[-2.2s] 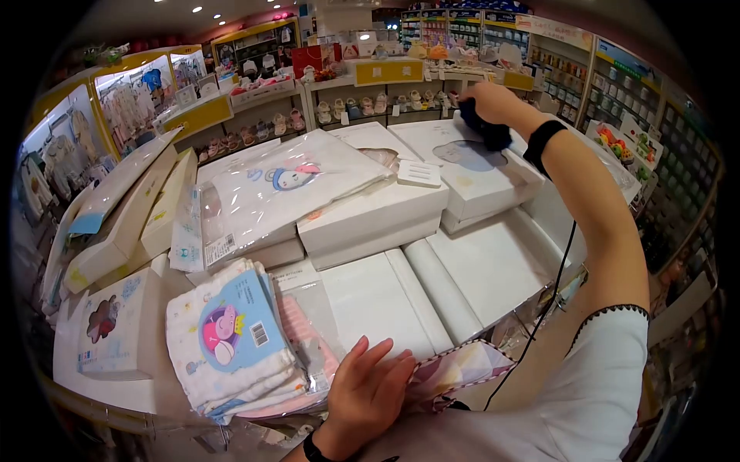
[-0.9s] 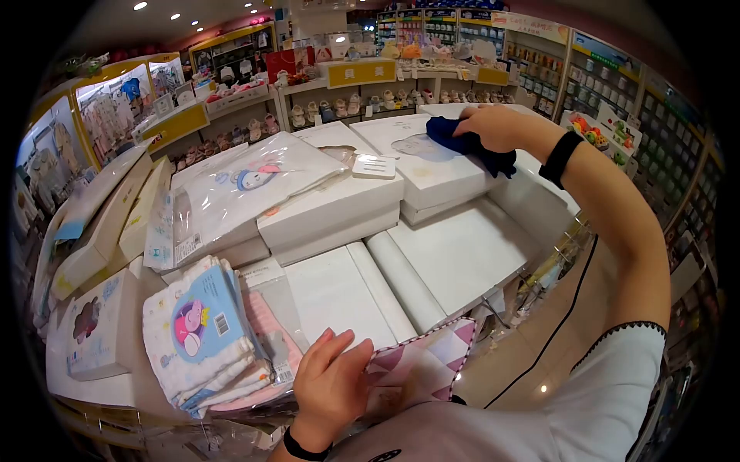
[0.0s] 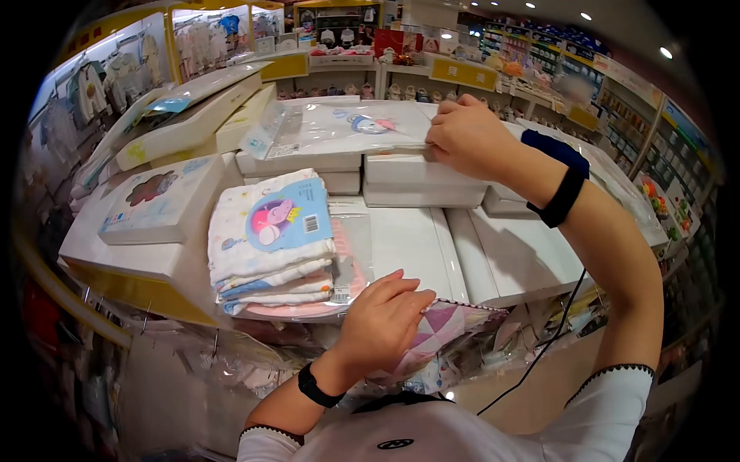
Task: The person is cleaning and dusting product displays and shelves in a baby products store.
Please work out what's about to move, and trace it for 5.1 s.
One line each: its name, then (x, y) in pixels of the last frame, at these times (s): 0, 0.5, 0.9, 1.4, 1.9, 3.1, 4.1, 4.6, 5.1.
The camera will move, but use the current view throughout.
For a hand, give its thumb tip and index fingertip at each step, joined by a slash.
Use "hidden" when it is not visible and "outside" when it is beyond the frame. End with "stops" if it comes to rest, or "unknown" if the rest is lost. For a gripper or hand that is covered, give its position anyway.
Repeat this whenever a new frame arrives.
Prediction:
blue cleaning cloth: (555, 150) (555, 150) (555, 150) (555, 150) (535, 142) (515, 398) outside (689, 232) (533, 111)
pink triangle-patterned packaged cloth: (439, 333) (437, 336) (437, 336) (434, 337) (431, 339) (431, 343) (452, 392) (623, 237) (512, 159)
small white slotted card: (475, 150) (475, 150) (475, 149) (420, 142) stops
left hand: (420, 309)/(433, 296) (417, 311)/(437, 294) (417, 310)/(436, 294) (419, 310)/(436, 294) (422, 306)/(435, 293) (434, 340)/(444, 332) (398, 427)/(378, 374) (465, 296)/(475, 288) (438, 269)/(444, 262)
right hand: (442, 151)/(441, 145) (463, 145)/(452, 116) (480, 158)/(482, 133) (515, 127)/(512, 102) (526, 126)/(510, 104) (503, 356)/(495, 311) (559, 380)/(536, 338) (699, 122)/(675, 87) (515, 73)/(515, 61)

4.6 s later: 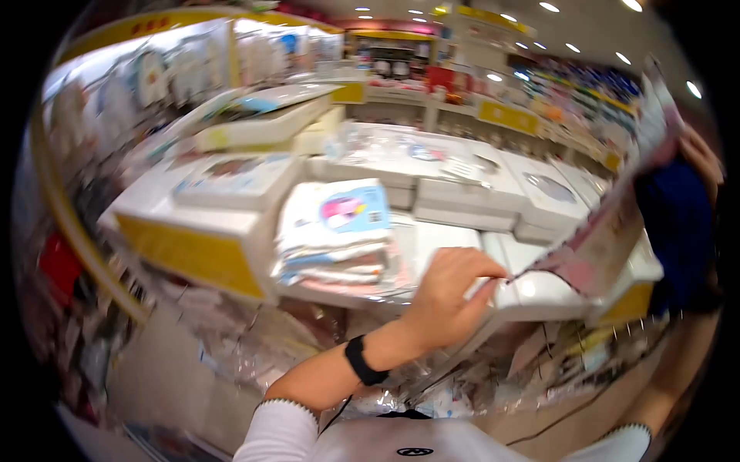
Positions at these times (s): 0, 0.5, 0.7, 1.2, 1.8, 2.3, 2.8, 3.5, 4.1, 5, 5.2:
blue cleaning cloth: (676, 231) (562, 144) (577, 146) (574, 273) (447, 383) (161, 380) (184, 380) outside outside outside outside
pink triangle-patterned packaged cloth: (607, 225) (539, 190) (532, 189) (532, 189) (532, 189) (532, 189) (532, 189) hidden hidden hidden hidden
left hand: (490, 276)/(498, 270) (470, 267)/(475, 262) (468, 269)/(476, 262) (477, 285)/(482, 278) (452, 367)/(448, 307) (232, 382)/(247, 349) (194, 375)/(205, 361) (292, 438)/(301, 433) outside outside outside
right hand: (682, 137)/(664, 113) (546, 116)/(548, 106) (566, 121)/(565, 118) (584, 230)/(580, 206) (551, 271)/(534, 265) (229, 346)/(229, 332) (268, 367)/(274, 357) outside/(357, 460) outside outside outside

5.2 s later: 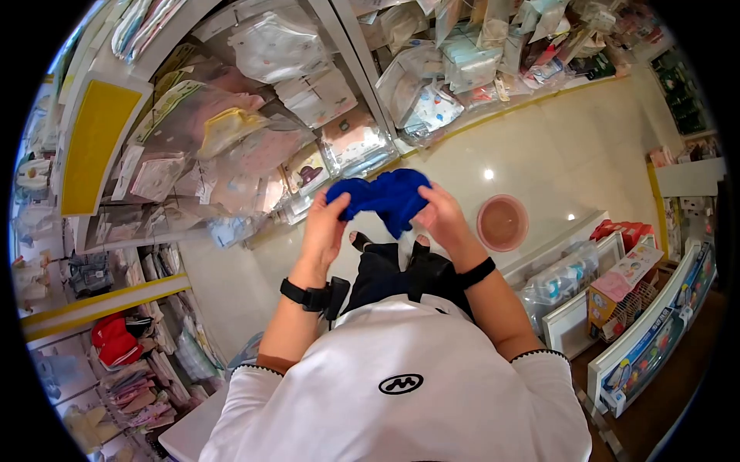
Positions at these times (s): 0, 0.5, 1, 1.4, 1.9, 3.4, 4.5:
blue cleaning cloth: (382, 198) (398, 181) (423, 191) (457, 212) (430, 180) (441, 159) (515, 115)
left hand: (346, 194)/(345, 184) (327, 177)/(328, 170) (374, 177)/(374, 159) (433, 218)/(445, 197) (408, 169)/(422, 148) (363, 113)/(370, 117) (471, 104)/(473, 105)
right hand: (424, 185)/(410, 176) (473, 159)/(452, 152) (445, 164)/(415, 151) (463, 168)/(432, 149) (502, 164)/(506, 150) (503, 118)/(488, 110) (521, 101)/(506, 89)

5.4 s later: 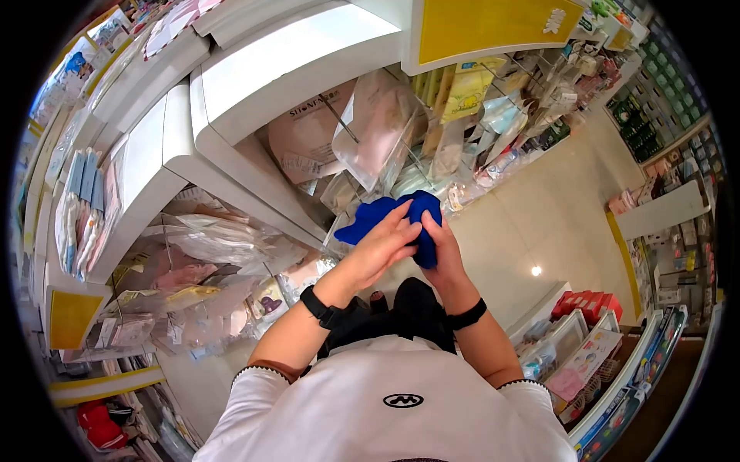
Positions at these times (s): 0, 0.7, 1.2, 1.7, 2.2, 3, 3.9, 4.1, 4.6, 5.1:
blue cleaning cloth: (399, 222) (445, 207) (469, 207) (396, 131) (398, 172) (410, 226) (413, 214) (438, 206) (399, 192) (351, 206)
pink baby item in clear hanging bag: (376, 129) (370, 127) (379, 132) (376, 139) (380, 140) (408, 146) (378, 148) (373, 141) (396, 110) (395, 117)
left hand: (413, 221)/(418, 204) (350, 119)/(339, 115) (352, 131)/(352, 133) (363, 149)/(377, 140) (345, 142)/(353, 142) (398, 209)/(392, 190) (347, 188)/(348, 187) (344, 171)/(345, 167) (378, 154)/(376, 154) (323, 182)/(316, 174)
right hand: (429, 213)/(418, 202) (461, 187)/(444, 185) (486, 190)/(470, 183) (391, 138)/(394, 107) (401, 173)/(401, 156) (414, 193)/(411, 174) (429, 180)/(416, 185) (458, 173)/(446, 168) (400, 161)/(391, 151) (340, 171)/(325, 177)

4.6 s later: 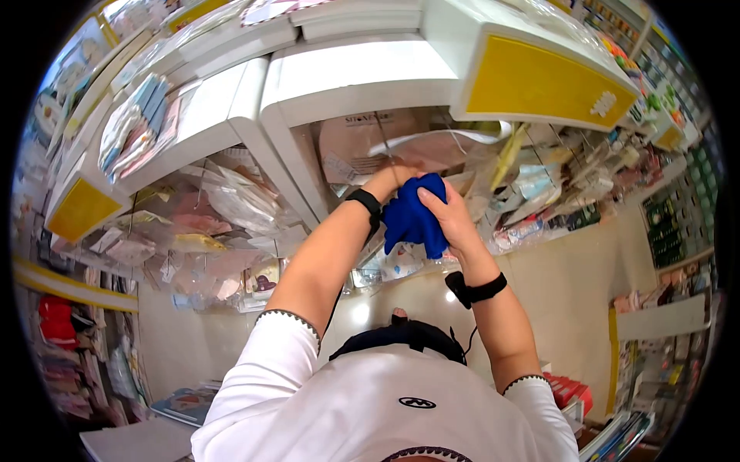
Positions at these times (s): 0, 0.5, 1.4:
blue cleaning cloth: (414, 216) (370, 216) (351, 205)
left hand: (411, 182)/(409, 182) (354, 189)/(351, 180) (353, 177)/(364, 173)
right hand: (423, 190)/(419, 179) (371, 182)/(357, 183) (355, 201)/(345, 168)

